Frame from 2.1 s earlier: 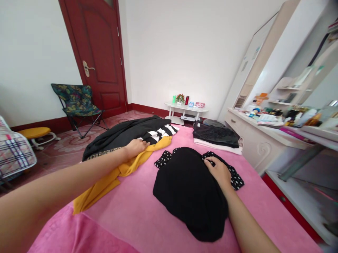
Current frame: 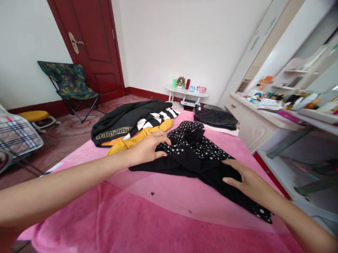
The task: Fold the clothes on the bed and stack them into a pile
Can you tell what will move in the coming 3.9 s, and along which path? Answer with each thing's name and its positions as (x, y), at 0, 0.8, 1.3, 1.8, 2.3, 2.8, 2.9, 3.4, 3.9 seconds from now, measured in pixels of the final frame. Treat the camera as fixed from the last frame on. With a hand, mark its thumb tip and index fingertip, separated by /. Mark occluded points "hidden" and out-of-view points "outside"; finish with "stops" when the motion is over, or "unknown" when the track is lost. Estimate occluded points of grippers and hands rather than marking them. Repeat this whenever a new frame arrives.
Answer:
black top with polka-dot sleeves: (196, 160) (194, 159) (194, 159) (194, 157) (188, 153) (191, 162) (188, 187) (193, 148) (188, 143)
left hand: (166, 157)/(171, 149) (119, 168)/(124, 174) (167, 136)/(166, 130) (152, 122)/(156, 117) (145, 132)/(146, 122) (140, 157)/(138, 151) unknown
right hand: (223, 178)/(221, 162) (222, 181)/(217, 169) (218, 145)/(217, 142) (237, 137)/(233, 137) (221, 155)/(222, 148) (251, 175)/(255, 173) (267, 202)/(269, 193) (259, 128)/(257, 124) (219, 169)/(210, 159)

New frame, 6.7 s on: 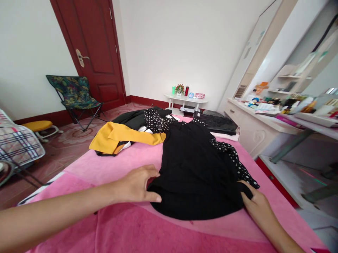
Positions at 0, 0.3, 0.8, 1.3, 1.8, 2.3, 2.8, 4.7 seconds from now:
black top with polka-dot sleeves: (194, 171) (195, 169) (191, 164) (182, 181) (185, 168) (184, 167) (185, 168) (184, 164)
left hand: (149, 173)/(150, 167) (152, 182)/(155, 181) (101, 138)/(108, 145) (155, 170)/(158, 169) (180, 130)/(180, 139) (176, 129)/(175, 136) (175, 132)/(175, 133) (168, 115)/(167, 115)

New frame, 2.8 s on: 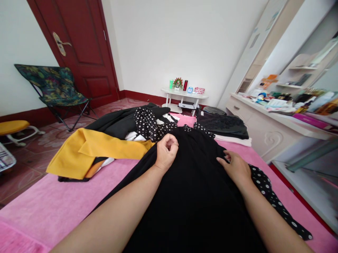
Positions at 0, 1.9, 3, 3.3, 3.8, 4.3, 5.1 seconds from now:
black top with polka-dot sleeves: (190, 193) (186, 182) (194, 194) (184, 193) (190, 199) (189, 203) (192, 185)
left hand: (177, 142)/(176, 145) (166, 115)/(164, 115) (157, 188)/(165, 173) (127, 190)/(135, 171) (106, 215)/(124, 191) outside (200, 157)/(196, 148)
right hand: (219, 156)/(224, 152) (231, 137)/(231, 136) (283, 145)/(286, 134) (265, 218)/(263, 202) outside outside (216, 137)/(214, 137)

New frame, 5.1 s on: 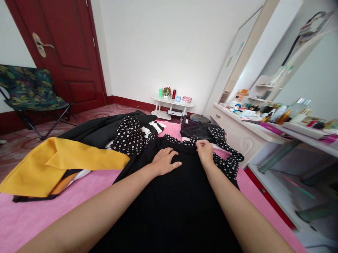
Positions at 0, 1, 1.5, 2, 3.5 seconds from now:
left hand: (181, 164)/(179, 155) (176, 131)/(175, 132) (180, 134)/(182, 135) (177, 143)/(173, 138) (171, 160)/(168, 150)
right hand: (197, 143)/(195, 144) (198, 140)/(198, 141) (205, 137)/(204, 136) (194, 146)/(194, 140) (183, 158)/(187, 150)

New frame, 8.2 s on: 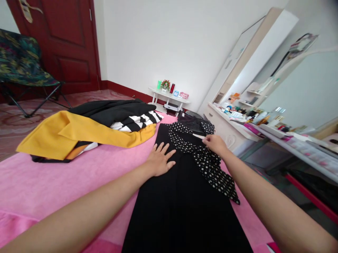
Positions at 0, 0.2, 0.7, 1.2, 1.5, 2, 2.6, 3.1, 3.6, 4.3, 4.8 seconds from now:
black top with polka-dot sleeves: (182, 186) (184, 192) (180, 187) (182, 189) (182, 192) (180, 192) (184, 204) (182, 203) (179, 194) (185, 172) (187, 173)
right hand: (204, 140)/(204, 143) (216, 159)/(220, 162) (246, 144)/(248, 148) (244, 154)/(244, 156) (225, 179)/(230, 180) (246, 152)/(244, 157) (214, 162)/(209, 167) (206, 251)/(194, 222) (195, 217)/(200, 225) (167, 184)/(161, 173) (161, 186)/(162, 166)

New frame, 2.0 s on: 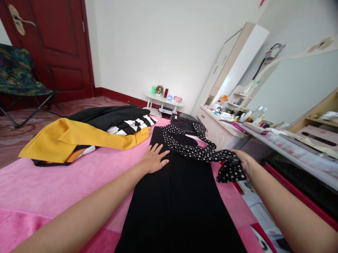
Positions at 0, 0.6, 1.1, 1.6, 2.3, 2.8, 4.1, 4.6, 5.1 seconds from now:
black top with polka-dot sleeves: (175, 188) (174, 192) (176, 196) (173, 188) (180, 171) (181, 171) (181, 174) (179, 181) (179, 191)
right hand: (230, 148)/(229, 152) (194, 153)/(192, 157) (194, 230)/(184, 208) (181, 198)/(187, 205) (161, 179)/(155, 170) (156, 181)/(156, 163) (205, 140)/(210, 138) (223, 108)/(224, 98) (225, 219)/(227, 214)

